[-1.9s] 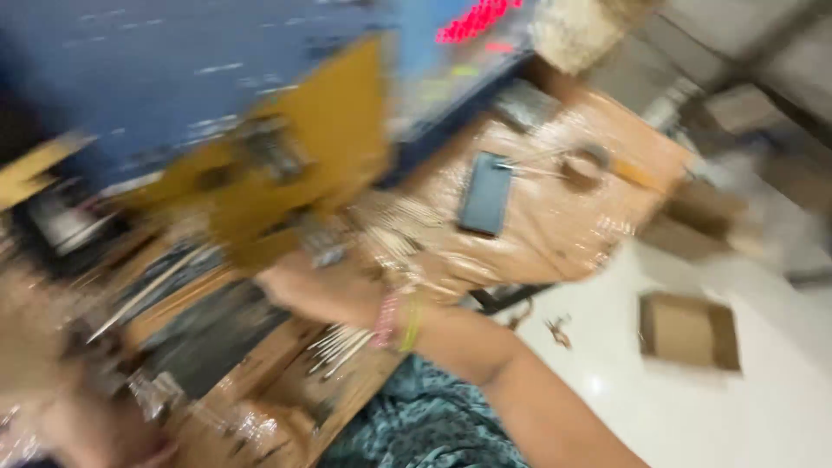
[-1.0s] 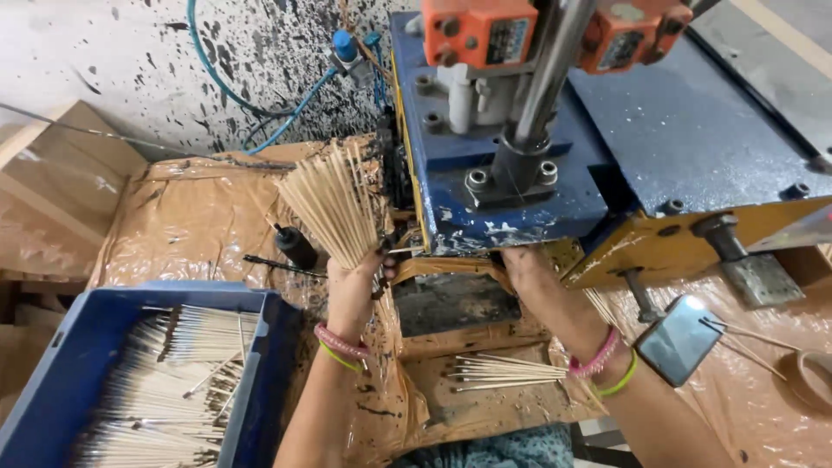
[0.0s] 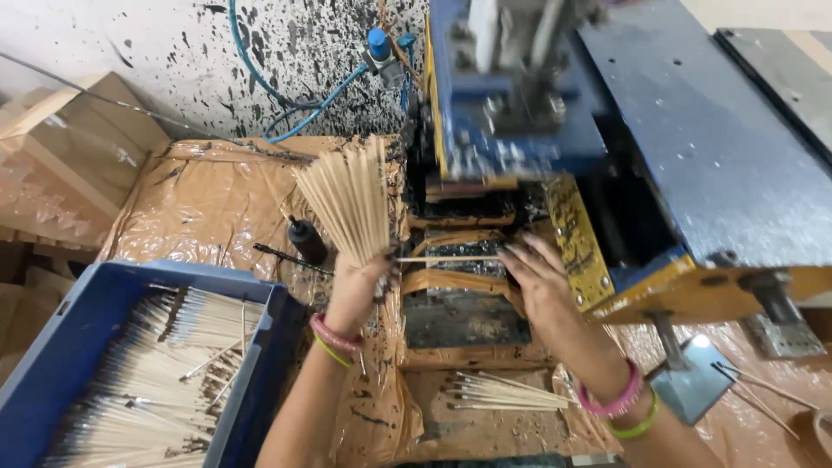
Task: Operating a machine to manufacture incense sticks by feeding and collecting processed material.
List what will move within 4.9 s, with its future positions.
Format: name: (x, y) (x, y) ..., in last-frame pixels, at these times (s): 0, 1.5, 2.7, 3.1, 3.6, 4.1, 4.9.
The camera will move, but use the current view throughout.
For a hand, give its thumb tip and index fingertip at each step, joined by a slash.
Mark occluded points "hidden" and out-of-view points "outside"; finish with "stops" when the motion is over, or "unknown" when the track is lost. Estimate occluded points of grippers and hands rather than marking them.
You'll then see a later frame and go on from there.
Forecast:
bundle of wooden sticks: (351, 212) (352, 217) (360, 321) (342, 224) (351, 225) (454, 391) (356, 222)
single wooden stick: hidden hidden (469, 346) (448, 266) (453, 266) hidden hidden
single wooden stick: hidden hidden hidden hidden hidden (504, 398) (424, 268)
left hand: (387, 263)/(390, 249) (388, 264)/(393, 250) (388, 363)/(395, 337) (381, 266)/(385, 251) (393, 268)/(396, 258) (423, 434)/(434, 402) (391, 261)/(393, 256)
right hand: (521, 273)/(498, 253) (536, 281)/(501, 258) (531, 343)/(519, 329) (528, 284)/(503, 258) (530, 283)/(512, 269) (552, 409)/(541, 373) (527, 296)/(509, 276)

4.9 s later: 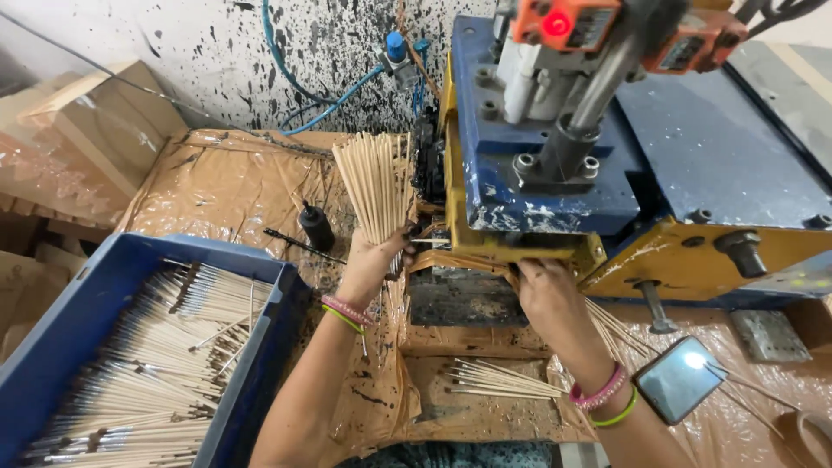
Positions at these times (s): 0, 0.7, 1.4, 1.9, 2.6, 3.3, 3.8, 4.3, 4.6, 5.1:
bundle of wooden sticks: (376, 192) (354, 326) (376, 189) (338, 231) (377, 246) (364, 200) (315, 352) (345, 188) (372, 189) (307, 272)
single wooden stick: hidden (435, 317) (456, 240) (485, 263) hidden hidden hidden hidden hidden hidden
single wooden stick: hidden hidden hidden hidden (460, 297) (458, 239) hidden hidden hidden hidden
left hand: (405, 231)/(407, 227) (380, 359)/(392, 344) (400, 234)/(404, 224) (365, 272)/(369, 261) (389, 299)/(398, 274) (393, 251)/(398, 243) (351, 382)/(356, 369) (382, 235)/(386, 226) (403, 232)/(409, 225) (349, 310)/(349, 297)
right hand: (530, 271)/(514, 253) (576, 360)/(565, 339) (527, 263)/(504, 237) (554, 290)/(542, 271) (517, 303)/(507, 290) (528, 262)/(513, 242) (565, 378)/(558, 345) (514, 254)/(493, 235) (528, 271)/(518, 256) (623, 342)/(625, 327)

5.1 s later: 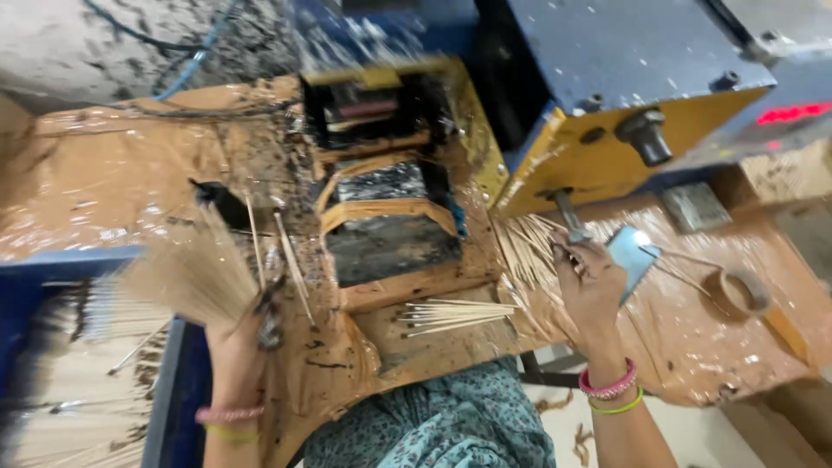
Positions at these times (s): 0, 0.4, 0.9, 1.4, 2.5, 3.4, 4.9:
bundle of wooden sticks: (198, 273) (327, 259) (247, 152) (249, 297) (228, 157) (358, 262) (363, 316)
single wooden stick: hidden (397, 278) (360, 188) (444, 214) hidden hidden hidden
left hand: (265, 298)/(262, 284) (329, 315)/(330, 264) (298, 198)/(300, 184) (270, 327)/(263, 317) (289, 201)/(290, 190) (352, 308)/(359, 282) (342, 340)/(349, 314)
right hand: (554, 251)/(553, 236) (450, 265)/(438, 245) (433, 196)/(410, 174) (504, 238)/(494, 221) (435, 198)/(422, 185) (462, 269)/(451, 251) (449, 281)/(438, 258)

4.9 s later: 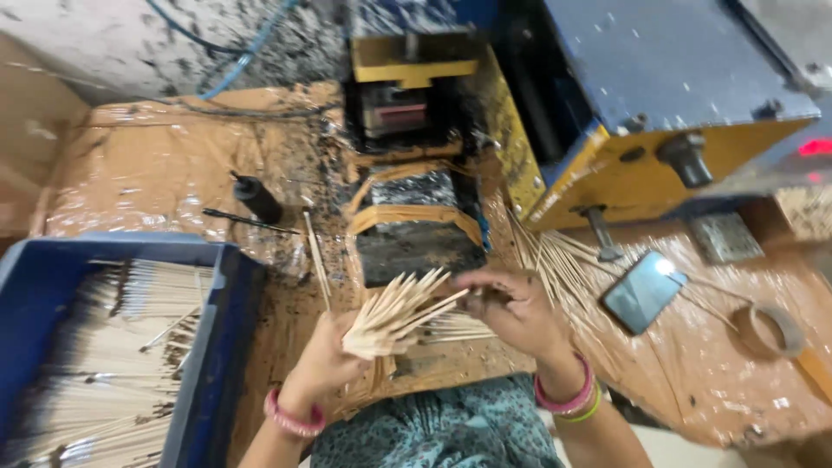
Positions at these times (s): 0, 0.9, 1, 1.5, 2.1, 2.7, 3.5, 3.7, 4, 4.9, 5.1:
bundle of wooden sticks: (390, 319) (300, 162) (285, 189) (398, 280) (307, 145) (257, 243) (305, 144) (304, 149) (275, 189) (293, 142) (298, 146)
single wooden stick: (434, 309) (408, 193) (453, 205) hidden hidden hidden hidden hidden hidden hidden hidden
single wooden stick: hidden hidden hidden (442, 300) (408, 189) hidden hidden hidden hidden hidden hidden
single wooden stick: hidden hidden hidden hidden hidden hidden (401, 187) (378, 194) (454, 197) hidden hidden
left hand: (367, 340)/(377, 314) (343, 204)/(346, 196) (329, 236)/(330, 224) (368, 325)/(377, 306) (347, 191)/(349, 182) (306, 278)/(310, 272) (344, 189)/(346, 176) (345, 194)/(349, 183) (308, 237)/(311, 219) (334, 193)/(339, 178) (337, 190)/(341, 181)
right hand: (480, 294)/(473, 270) (488, 207)/(472, 191) (523, 232)/(512, 217) (491, 289)/(483, 267) (479, 210)/(469, 194) (566, 281)/(564, 256) (473, 199)/(448, 178) (473, 208)/(463, 190) (516, 230)/(503, 210) (469, 199)/(441, 185) (470, 203)/(446, 183)

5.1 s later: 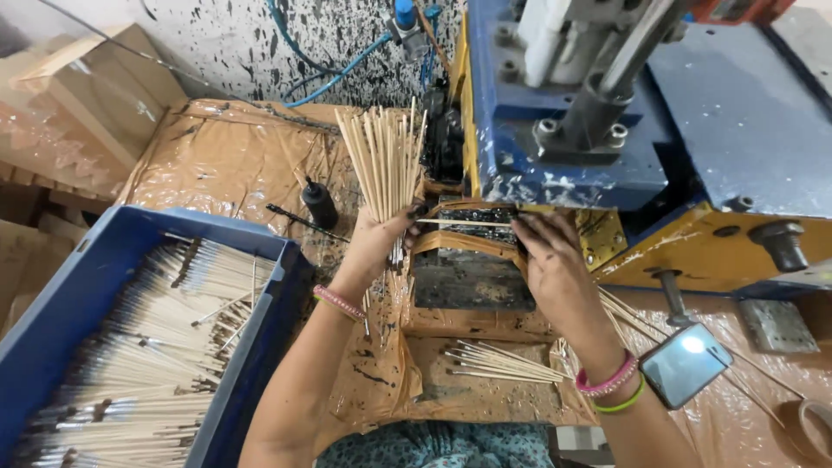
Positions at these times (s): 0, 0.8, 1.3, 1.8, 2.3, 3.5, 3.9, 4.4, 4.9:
bundle of wooden sticks: (383, 169) (340, 328) (373, 169) (403, 163) (340, 261) (360, 203) (441, 288) (386, 162) (370, 193)
single wooden stick: hidden (428, 317) (456, 228) (482, 221) hidden hidden hidden hidden hidden
single wooden stick: hidden hidden hidden hidden hidden hidden (492, 310) (465, 218) (475, 222)
left hand: (410, 214)/(414, 206) (377, 346)/(382, 338) (396, 223)/(398, 221) (427, 210)/(431, 208) (380, 303)/(384, 299) (385, 245)/(387, 232) (419, 318)/(428, 303) (413, 207)/(417, 202) (391, 241)/(395, 231)
right hand: (536, 247)/(516, 225) (565, 348)/(569, 319) (523, 238)/(510, 226) (540, 235)/(531, 220) (599, 338)/(605, 316) (584, 279)/(576, 258) (561, 336)/(560, 306) (542, 241)/(516, 220) (551, 254)/(539, 237)

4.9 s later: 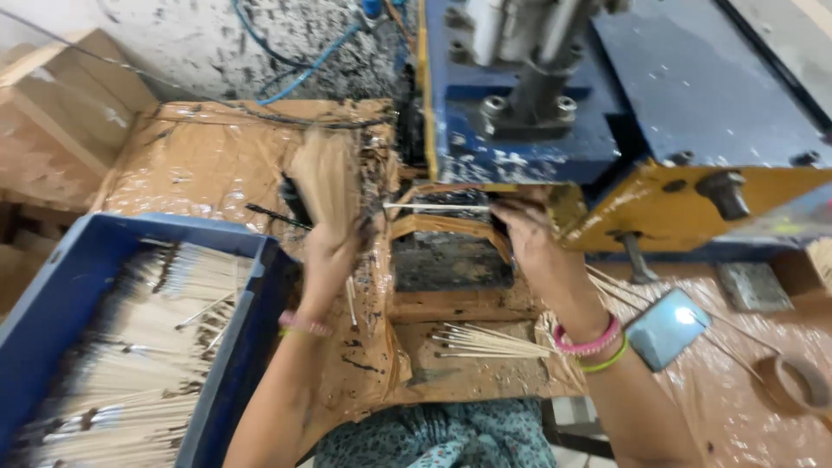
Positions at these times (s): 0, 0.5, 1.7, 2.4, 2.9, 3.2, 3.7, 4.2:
bundle of wooden sticks: (329, 186) (381, 327) (312, 210) (329, 165) (353, 153) (320, 207) (417, 264) (353, 153)
single wooden stick: hidden (444, 318) (514, 230) hidden hidden hidden hidden hidden
single wooden stick: hidden hidden hidden (424, 218) (419, 204) (534, 234) hidden hidden
single wooden stick: hidden hidden hidden hidden hidden hidden (460, 290) (437, 202)
left hand: (356, 233)/(359, 223) (379, 350)/(388, 330) (346, 246)/(353, 240) (362, 210)/(364, 204) (384, 194)/(389, 192) (351, 251)/(355, 249) (398, 302)/(407, 290) (382, 202)/(389, 192)
right hand: (514, 231)/(502, 215) (532, 325)/(526, 288) (565, 266)/(558, 246) (495, 222)/(476, 214) (511, 227)/(505, 226) (576, 273)/(570, 253) (510, 287)/(505, 271) (506, 221)/(484, 198)

